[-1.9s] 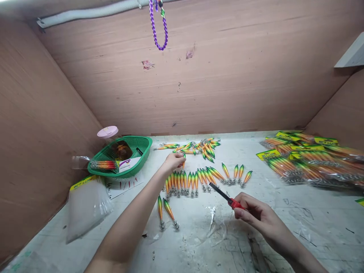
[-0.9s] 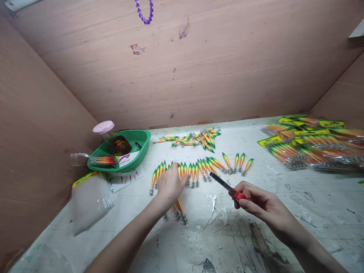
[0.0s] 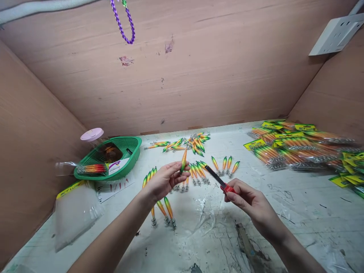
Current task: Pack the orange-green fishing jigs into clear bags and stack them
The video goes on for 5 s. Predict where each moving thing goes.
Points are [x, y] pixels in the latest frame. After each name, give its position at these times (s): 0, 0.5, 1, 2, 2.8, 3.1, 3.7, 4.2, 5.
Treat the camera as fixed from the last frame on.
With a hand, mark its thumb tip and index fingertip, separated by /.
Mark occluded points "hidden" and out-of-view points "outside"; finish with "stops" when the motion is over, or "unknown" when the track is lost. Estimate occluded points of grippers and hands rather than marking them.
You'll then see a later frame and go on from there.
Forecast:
red and black utility lighter: [224, 186] [224, 189] [223, 189] [211, 210] [210, 214] [211, 211] [238, 181] [246, 172] [219, 199]
orange-green fishing jig: [184, 161] [186, 189] [186, 202] [179, 202] [179, 201] [176, 203] [173, 196] stops
left hand: [183, 164]/[187, 166] [190, 201]/[180, 194] [187, 210]/[181, 207] [181, 205]/[187, 197] [177, 210]/[184, 195] [173, 203]/[182, 196] [183, 175]/[189, 173] [206, 150]/[204, 147] [180, 186]/[178, 177]
right hand: [229, 192]/[236, 204] [228, 194]/[229, 204] [225, 195]/[227, 205] [211, 220]/[220, 230] [208, 223]/[218, 233] [211, 217]/[221, 224] [235, 189]/[240, 196] [242, 179]/[247, 186] [219, 208]/[229, 219]

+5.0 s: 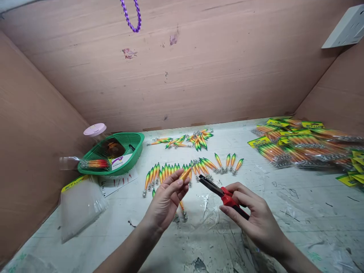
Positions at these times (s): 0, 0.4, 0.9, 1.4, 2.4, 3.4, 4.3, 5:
red and black utility lighter: [224, 195] [221, 201] [224, 200] [221, 201] [219, 205] stops
orange-green fishing jig: [185, 175] [188, 192] [192, 197] [188, 193] [187, 196] [189, 197] hidden [190, 193]
left hand: [184, 181]/[182, 172] [186, 191]/[190, 187] [190, 193]/[193, 193] [191, 196]/[196, 190] [190, 197]/[193, 204] [189, 203]/[194, 197] unknown
right hand: [223, 203]/[234, 214] [221, 210]/[233, 219] [224, 209]/[234, 218] [222, 210]/[231, 218] [219, 216]/[230, 225] stops

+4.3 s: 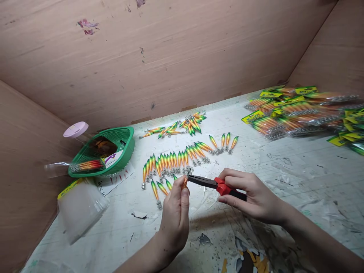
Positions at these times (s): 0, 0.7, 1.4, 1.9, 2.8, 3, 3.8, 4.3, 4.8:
red and black utility lighter: [218, 186] [217, 186] [226, 166] [240, 150] [221, 178] [220, 180] [219, 182] [218, 184] [216, 185]
orange-green fishing jig: hidden [186, 179] [188, 180] [183, 186] stops
right hand: [219, 196]/[228, 201] [218, 195]/[228, 201] [226, 176]/[233, 183] [238, 160]/[240, 169] [222, 188]/[232, 196] [222, 190]/[232, 198] [220, 191]/[229, 199] [220, 192]/[230, 200] [217, 196]/[228, 202]

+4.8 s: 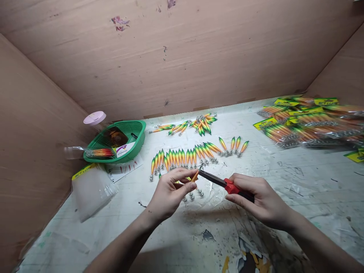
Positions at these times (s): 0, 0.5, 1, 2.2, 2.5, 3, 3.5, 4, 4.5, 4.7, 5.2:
red and black utility lighter: [226, 184] [225, 188] [229, 182] [226, 186] [224, 190] [241, 162] [259, 147] [245, 161] [227, 190] [229, 182] [234, 173]
orange-green fishing jig: [194, 177] [192, 183] [192, 188] [197, 180] [195, 191] [210, 186] [201, 184] stops
orange-green fishing jig: hidden hidden hidden hidden hidden hidden hidden [191, 133] [195, 162] [189, 160] [199, 173]
left hand: [197, 184]/[201, 173] [198, 189]/[200, 176] [198, 187]/[197, 176] [197, 187]/[198, 175] [194, 191]/[194, 178] [210, 186]/[211, 189] [190, 127]/[186, 124] [192, 132]/[191, 134] [196, 163]/[195, 156] [195, 164]/[186, 159] [204, 173]/[198, 159]
right hand: [227, 194]/[237, 201] [225, 197]/[236, 205] [231, 191]/[241, 198] [226, 196]/[235, 204] [226, 197]/[236, 205] [240, 170]/[246, 176] [256, 155]/[259, 162] [244, 169]/[250, 177] [229, 198]/[239, 205] [229, 191]/[238, 199] [233, 179]/[240, 190]

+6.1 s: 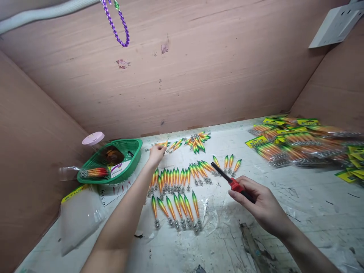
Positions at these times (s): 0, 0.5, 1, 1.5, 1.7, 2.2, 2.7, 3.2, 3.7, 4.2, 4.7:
red and black utility lighter: [231, 182] [225, 197] [224, 200] [238, 179] [238, 178] [242, 175] [231, 188] [224, 210] [228, 200] [221, 208] [221, 209]
orange-green fishing jig: [164, 146] [190, 193] [191, 194] [208, 212] [200, 209] stops
orange-green fishing jig: hidden hidden hidden hidden hidden hidden [183, 154] [187, 181] [183, 186] [187, 208] [187, 203]
left hand: [170, 146]/[169, 147] [193, 197]/[195, 193] [194, 201]/[197, 186] [203, 207]/[209, 209] [184, 168]/[190, 166] [182, 144]/[179, 141] [185, 152]/[184, 152] [190, 182]/[188, 175] [183, 184]/[177, 181] [187, 205]/[193, 204] [187, 207]/[192, 196]
right hand: [230, 191]/[237, 200] [224, 206]/[234, 218] [223, 209]/[232, 219] [235, 187]/[244, 196] [235, 185]/[242, 193] [239, 181]/[251, 194] [232, 194]/[243, 207] [225, 221]/[237, 231] [227, 207]/[238, 220] [221, 220]/[231, 228] [221, 219]/[230, 229]

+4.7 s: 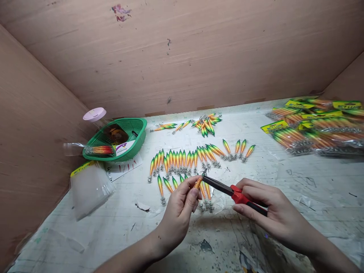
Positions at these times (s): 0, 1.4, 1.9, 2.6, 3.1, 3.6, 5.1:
red and black utility lighter: [234, 193] [229, 195] [230, 199] [227, 196] [228, 195] [228, 197] [226, 194]
orange-green fishing jig: [197, 185] [194, 183] [194, 183] [194, 186] [189, 188] [192, 184] [189, 187]
left hand: [198, 188]/[202, 178] [192, 190]/[199, 178] [190, 192]/[201, 181] [194, 186]/[194, 189] [192, 187]/[194, 184] [192, 191]/[196, 188] [191, 187]/[195, 183]
right hand: [235, 203]/[243, 213] [230, 206]/[238, 215] [229, 209]/[242, 220] [228, 207]/[237, 216] [228, 206]/[237, 215] [229, 209]/[237, 217] [228, 205]/[234, 213]

